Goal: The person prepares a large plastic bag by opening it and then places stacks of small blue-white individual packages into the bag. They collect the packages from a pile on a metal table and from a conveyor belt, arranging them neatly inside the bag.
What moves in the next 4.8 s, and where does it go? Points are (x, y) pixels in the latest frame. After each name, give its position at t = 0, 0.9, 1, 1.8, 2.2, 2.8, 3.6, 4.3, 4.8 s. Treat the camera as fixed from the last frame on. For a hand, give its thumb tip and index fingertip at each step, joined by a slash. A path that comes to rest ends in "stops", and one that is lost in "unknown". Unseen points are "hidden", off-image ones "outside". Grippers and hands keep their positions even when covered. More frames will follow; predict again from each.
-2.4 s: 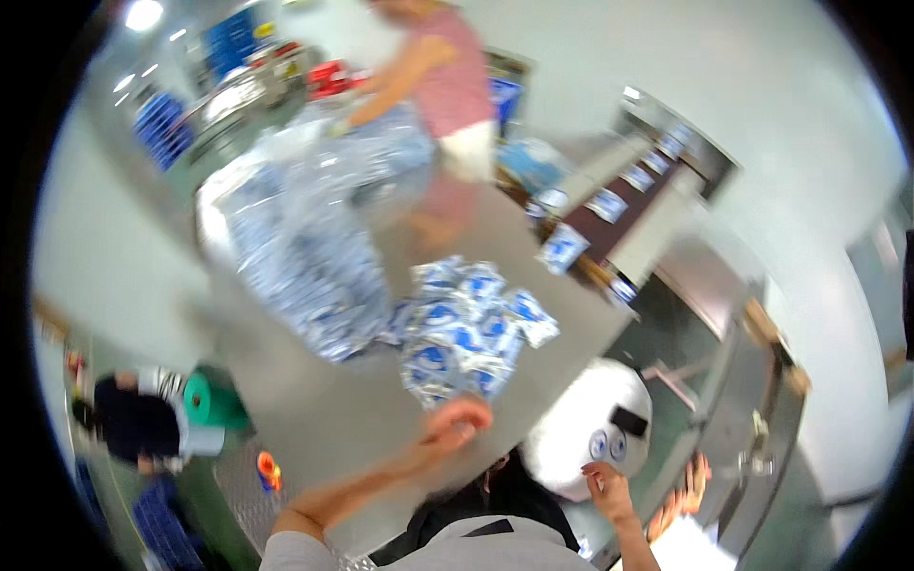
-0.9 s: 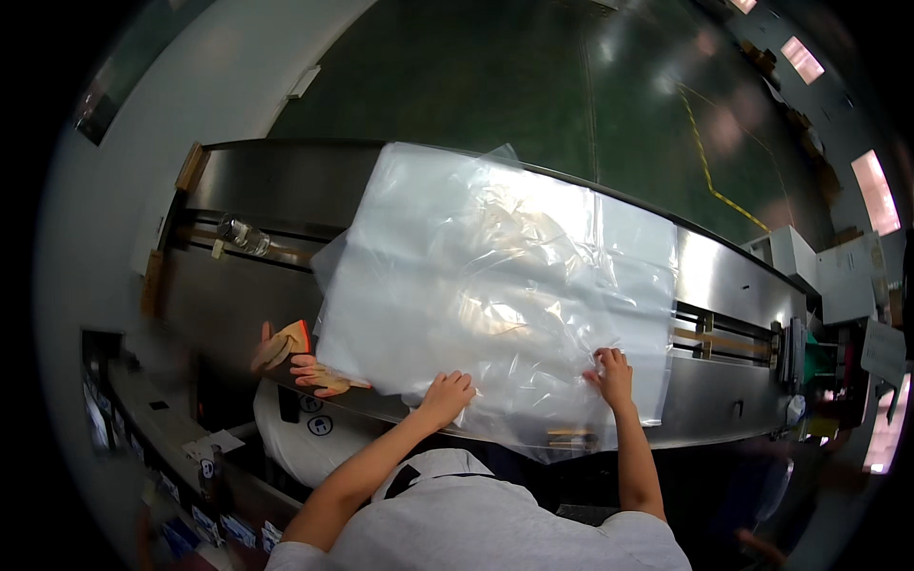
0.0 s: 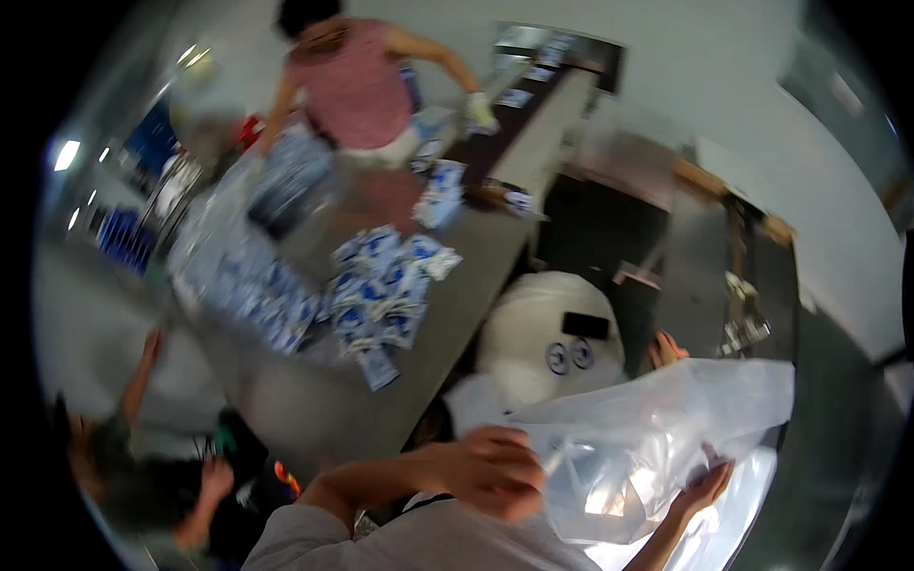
large clear plastic bag: (643, 445) (364, 445) (367, 439) (368, 436) (382, 446) (373, 434) (376, 430) (390, 449) (357, 420)
pile of blue-white packets: (383, 293) (383, 293) (383, 293) (383, 293) (375, 289) (352, 271) (341, 260) stops
left hand: (528, 487)/(522, 493) (404, 543)/(391, 532) (399, 516)/(381, 501) (407, 449)/(373, 432) (417, 454)/(381, 444) (388, 413)/(359, 415) (408, 432)/(376, 444) (409, 422)/(382, 430) (365, 415)/(372, 412)
right hand: (724, 467)/(720, 455) (401, 371)/(405, 368) (402, 367)/(407, 363) (424, 388)/(427, 381) (407, 363)/(381, 351) (408, 331)/(386, 327) (485, 391)/(464, 405) (381, 409)/(384, 413) (325, 380)/(314, 367)

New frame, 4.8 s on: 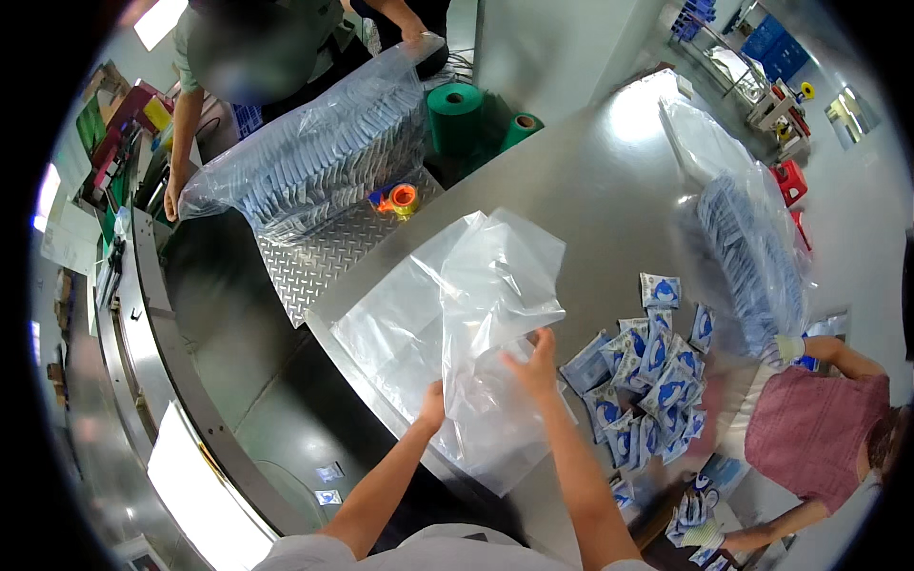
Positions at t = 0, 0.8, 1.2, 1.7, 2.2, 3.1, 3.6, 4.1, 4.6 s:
large clear plastic bag: (460, 343) (543, 334) (534, 346) (500, 396) (496, 407) (468, 370) (484, 393) (471, 397) (464, 413)
left hand: (455, 378)/(463, 370) (491, 318)/(502, 285) (526, 471)/(529, 456) (421, 270)/(428, 279) (462, 404)/(459, 386) (300, 373)/(304, 378) (305, 390)/(314, 381) (302, 392)/(307, 385) (280, 386)/(273, 377)
right hand: (509, 348)/(534, 326) (649, 476)/(648, 469) (537, 444)/(530, 461) (560, 494)/(575, 488) (570, 407)/(586, 393) (583, 450)/(594, 438) (633, 449)/(642, 438) (635, 443)/(640, 436) (633, 453)/(642, 446)

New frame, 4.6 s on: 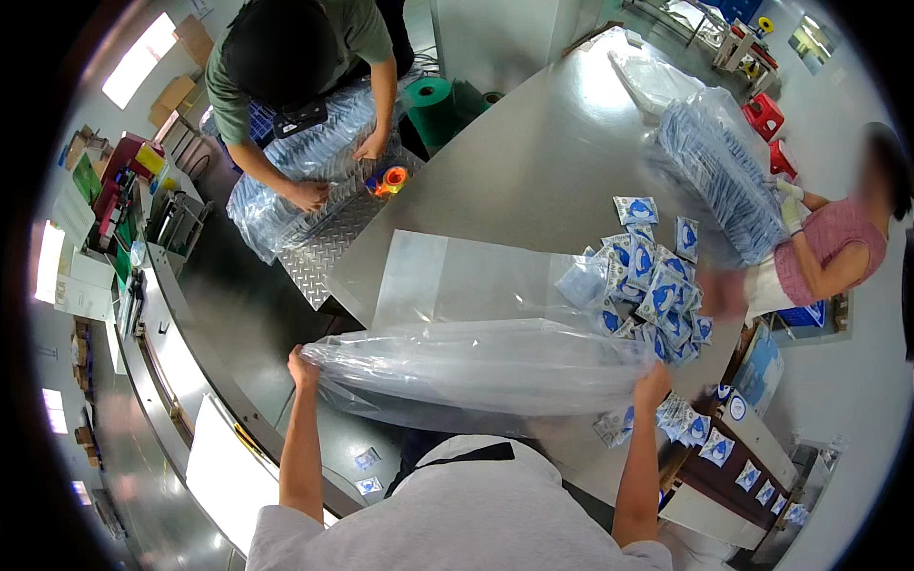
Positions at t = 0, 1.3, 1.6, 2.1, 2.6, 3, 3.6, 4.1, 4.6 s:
large clear plastic bag: (478, 343) (555, 363) (695, 172) (605, 321) (555, 334) (550, 344) (549, 343) (553, 362) (596, 328)
left hand: (311, 352)/(305, 346) (405, 279)/(409, 276) (409, 56)/(423, 46) (467, 258)/(469, 242) (388, 272)/(394, 271) (381, 290)/(397, 289) (358, 278)/(364, 279) (324, 284)/(356, 274) (426, 125)/(470, 128)
right hand: (647, 369)/(654, 361) (725, 379)/(735, 378) (876, 412)/(886, 419) (704, 390)/(716, 395) (703, 425)/(711, 419) (679, 409)/(688, 397) (708, 394)/(707, 392) (722, 406)/(721, 406) (687, 452)/(695, 452)

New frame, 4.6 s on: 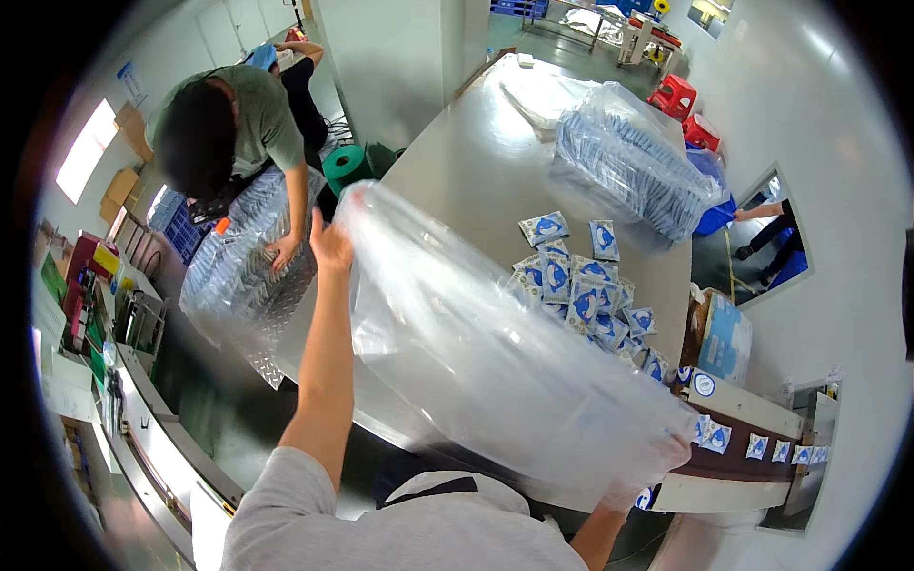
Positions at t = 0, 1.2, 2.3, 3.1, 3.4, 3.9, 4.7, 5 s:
large clear plastic bag: (500, 350) (371, 340) (391, 343) (408, 325) (412, 335) (395, 332) (405, 317) (414, 320)
left hand: (307, 207)/(344, 200) (388, 413)/(391, 408) (391, 333)/(389, 313) (451, 389)/(446, 356) (433, 361)/(432, 347) (410, 316)/(397, 288) (425, 416)/(419, 413) (410, 445)/(396, 445)
right hand: (651, 437)/(660, 434) (446, 380)/(476, 356) (413, 329)/(408, 309) (402, 270)/(406, 270) (418, 296)/(422, 290) (419, 316)/(421, 300) (432, 375)/(421, 352) (434, 389)/(418, 359)

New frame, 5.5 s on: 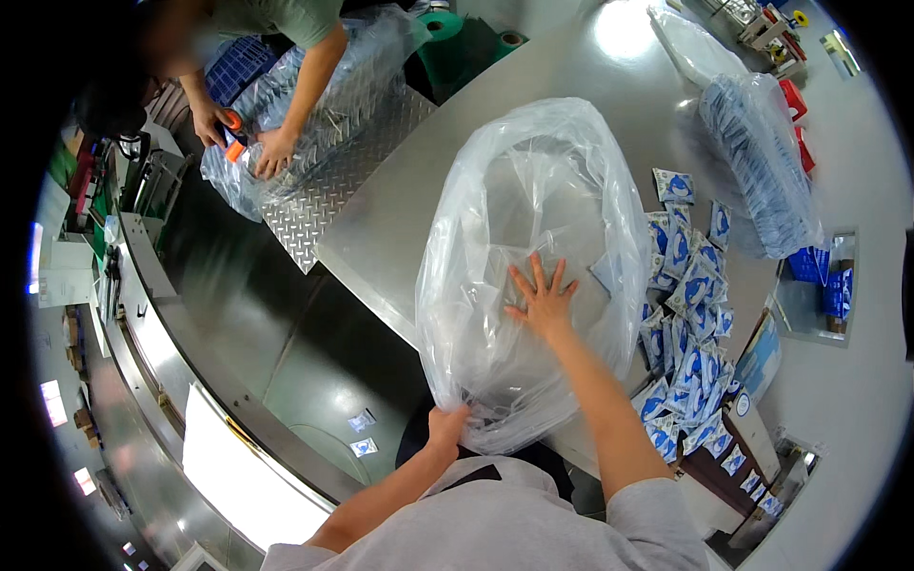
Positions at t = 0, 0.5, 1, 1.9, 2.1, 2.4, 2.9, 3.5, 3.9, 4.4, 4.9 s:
large clear plastic bag: (531, 271) (535, 277) (534, 285) (629, 296) (629, 296) (629, 296) (492, 275) (548, 304) (560, 311) (586, 337) (586, 337)
pile of blue-white packets: (685, 283) (685, 283) (685, 283) (677, 310) (668, 284) (675, 232) (676, 213) (687, 197) stops
left hand: (471, 409)/(461, 398) (465, 331)/(468, 308) (499, 285)/(506, 266) (618, 447)/(648, 436) (626, 389)/(648, 383) (659, 334)/(671, 320) (470, 368)/(487, 348) (552, 417)/(567, 387) (543, 356)/(555, 328) (636, 451)/(644, 446) (638, 463)/(634, 466)
right hand: (510, 310)/(513, 268) (546, 351)/(543, 331) (568, 437)/(585, 420) (664, 418)/(706, 398) (668, 377)/(712, 357) (684, 307)/(727, 289) (626, 469)/(649, 444) (659, 288)/(672, 272) (585, 432)/(592, 411) (722, 436)/(732, 420) (707, 457)/(716, 437)

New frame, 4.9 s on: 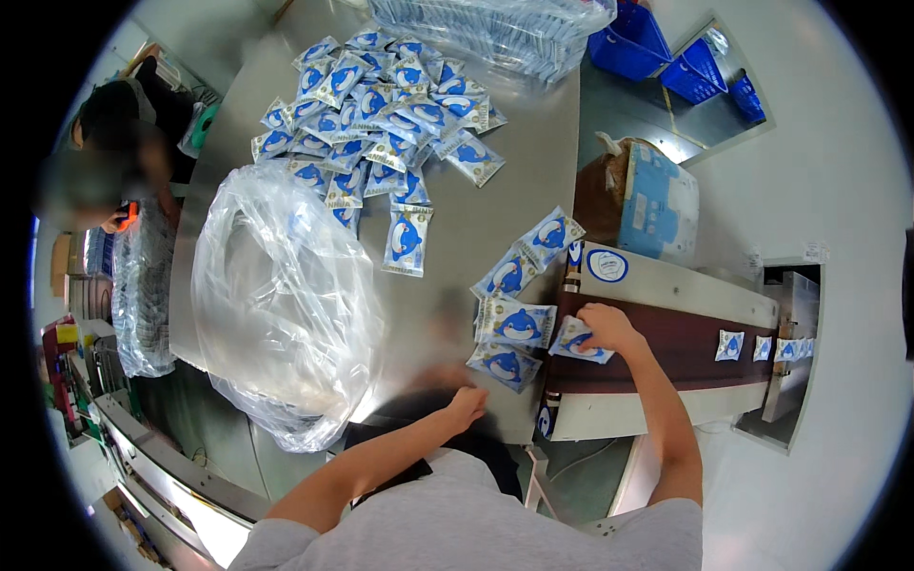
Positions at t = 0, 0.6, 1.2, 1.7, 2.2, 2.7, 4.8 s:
stack of blue-white packets: (514, 340) (498, 370) (450, 367) (458, 336) (258, 254) (238, 224) (247, 244)
left hand: (488, 390)/(484, 395) (461, 365)/(484, 368) (425, 355)/(442, 339) (307, 347)/(305, 336) (323, 318)/(299, 291) (311, 325)/(294, 301) (459, 297)/(471, 296)
right hand: (582, 347)/(579, 318) (500, 387)/(509, 351) (453, 383)/(465, 341) (452, 349)/(484, 308) (275, 275)/(255, 239) (256, 243)/(233, 207) (469, 321)/(482, 270)

